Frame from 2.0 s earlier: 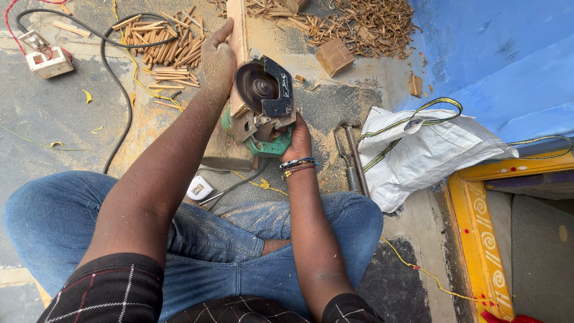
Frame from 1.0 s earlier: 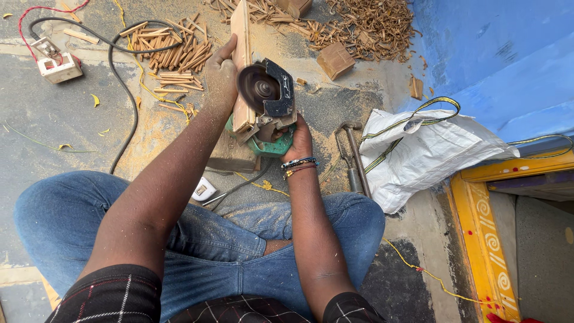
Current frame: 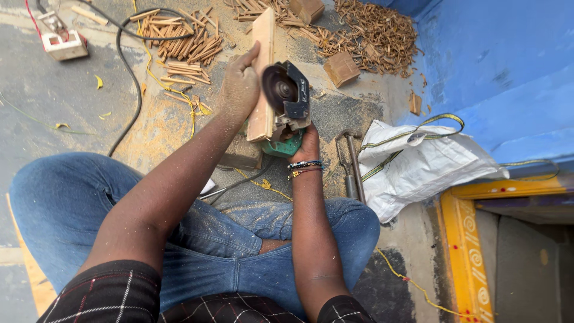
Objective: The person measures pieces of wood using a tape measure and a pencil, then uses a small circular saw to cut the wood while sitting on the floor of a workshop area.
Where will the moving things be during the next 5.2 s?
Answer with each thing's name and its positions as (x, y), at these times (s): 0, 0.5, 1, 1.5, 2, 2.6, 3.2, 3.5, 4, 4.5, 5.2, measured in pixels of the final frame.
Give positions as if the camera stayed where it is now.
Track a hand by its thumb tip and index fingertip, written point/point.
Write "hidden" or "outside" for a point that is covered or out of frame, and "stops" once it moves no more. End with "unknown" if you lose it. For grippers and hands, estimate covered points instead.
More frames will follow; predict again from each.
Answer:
green circular saw: (287, 106) (289, 107) (290, 107) (289, 104) (294, 103) (295, 103) (282, 103) (277, 104) stops
plywood strip: (261, 76) (261, 82) (262, 87) (263, 92) (267, 104) (267, 132) (222, 144) (217, 138) (213, 137) (213, 137) (180, 132)
plywood strip with a slit: (271, 61) (273, 63) (272, 66) (273, 69) (278, 114) (280, 135) (229, 142) (223, 136) (220, 135) (220, 134) (194, 130)
left hand: (247, 69)/(258, 43) (251, 72)/(257, 44) (250, 78)/(257, 51) (251, 82)/(257, 57) (255, 94)/(262, 67) (281, 126)/(262, 97) (209, 127)/(215, 116) (203, 121)/(217, 114) (194, 129)/(193, 117) (191, 123)/(207, 118) (156, 112)/(198, 101)

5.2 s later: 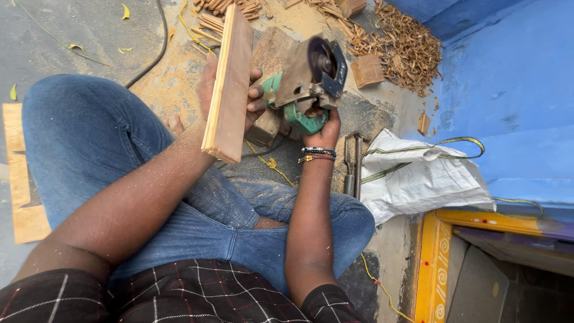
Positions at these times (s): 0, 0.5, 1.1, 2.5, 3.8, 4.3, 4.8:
green circular saw: (309, 85) (306, 80) (318, 85) (328, 26) stops
plywood strip: (218, 83) (218, 75) (231, 101) (253, 77) (331, 58) (327, 63) (329, 64)
plywood strip with a slit: (232, 85) (235, 77) (243, 103) (441, 105) (368, 81) (364, 86) (366, 88)
left hand: (203, 55)/(245, 58) (207, 49)/(250, 50) (227, 59)/(251, 68) (260, 65)/(258, 54) (333, 65)/(333, 36) (333, 65)/(328, 33) (340, 93)/(333, 34)
right hand: (331, 101)/(326, 100) (337, 98)/(326, 88) (332, 103)/(328, 97) (453, 149)/(408, 97) (361, 99)/(370, 85) (358, 101)/(369, 88) (357, 102)/(374, 89)

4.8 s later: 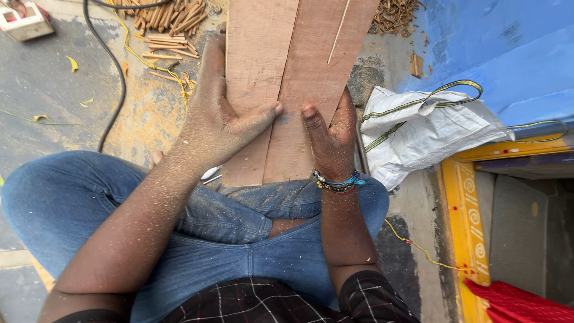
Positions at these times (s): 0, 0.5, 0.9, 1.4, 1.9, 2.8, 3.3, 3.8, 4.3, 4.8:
plywood strip: (255, 81) (268, 76) (274, 62) (267, 72) (274, 118) (281, 113) (262, 94) (203, 92) (191, 83) (184, 87)
plywood strip with a slit: (314, 81) (339, 74) (356, 69) (331, 80) (338, 130) (350, 131) (347, 106) (312, 111) (305, 122) (305, 122)
white and blue tape measure: (211, 172) (211, 172) (211, 172) (211, 172) (211, 172) (211, 172) (211, 172) (211, 172) (211, 172) (193, 193)
left hand: (282, 109)/(244, 44) (286, 121)/(248, 53) (283, 125)/(249, 60) (257, 109)/(244, 42) (290, 187)/(293, 161) (301, 160)/(307, 138) (227, 94)/(257, 81) (206, 63)/(182, 24) (175, 62)/(158, 34) (175, 102)/(151, 66)
right hand: (307, 107)/(326, 74) (315, 121)/(347, 83) (314, 129)/(356, 90) (310, 128)/(326, 91) (330, 124)/(346, 114) (335, 134)/(347, 134) (350, 105)/(349, 101) (324, 114)/(315, 105) (298, 151)/(295, 147) (206, 173)/(186, 168)

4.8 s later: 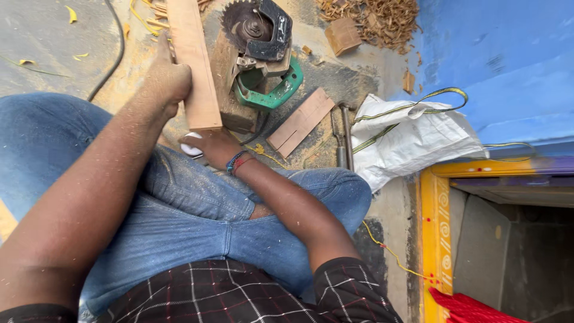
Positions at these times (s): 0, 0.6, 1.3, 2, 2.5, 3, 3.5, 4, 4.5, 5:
plywood strip: (194, 58) (162, 38) (249, 106) (203, 65) (227, 68) (245, 81) (246, 90) (244, 93) (240, 95) (242, 98)
white and blue tape measure: (192, 144) (190, 139) outside outside (273, 25) (281, 38) (300, 46) (290, 38) (290, 35) (289, 42)
left hand: (182, 70)/(165, 32) (154, 31)/(162, 26) (238, 115)/(237, 103) (183, 60)/(214, 73) (221, 102)/(210, 51) (230, 105)/(221, 74) (226, 104)/(217, 90) (228, 104)/(220, 90) (226, 102)/(216, 91) (227, 108)/(219, 96)
right hand: (198, 147)/(180, 139) (229, 131)/(204, 127) (244, 131)/(258, 91) (274, 113)/(272, 103) (277, 119)/(277, 119) (274, 125)/(276, 126) (276, 130)/(281, 133) (273, 132)/(272, 123) stops

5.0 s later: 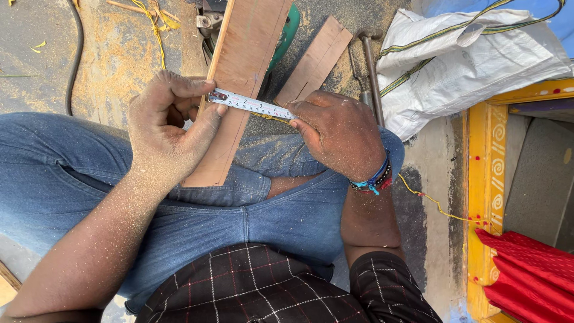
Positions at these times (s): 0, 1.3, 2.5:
plywood strip: (236, 85) (231, 95) (237, 119)
white and blue tape measure: (300, 119) (312, 130) (284, 141)
left hand: (219, 106)/(204, 90) (213, 115)/(194, 107) (226, 152)/(210, 142)
right hand: (291, 121)/(289, 107) (295, 129)/(292, 113) (271, 145)/(261, 131)

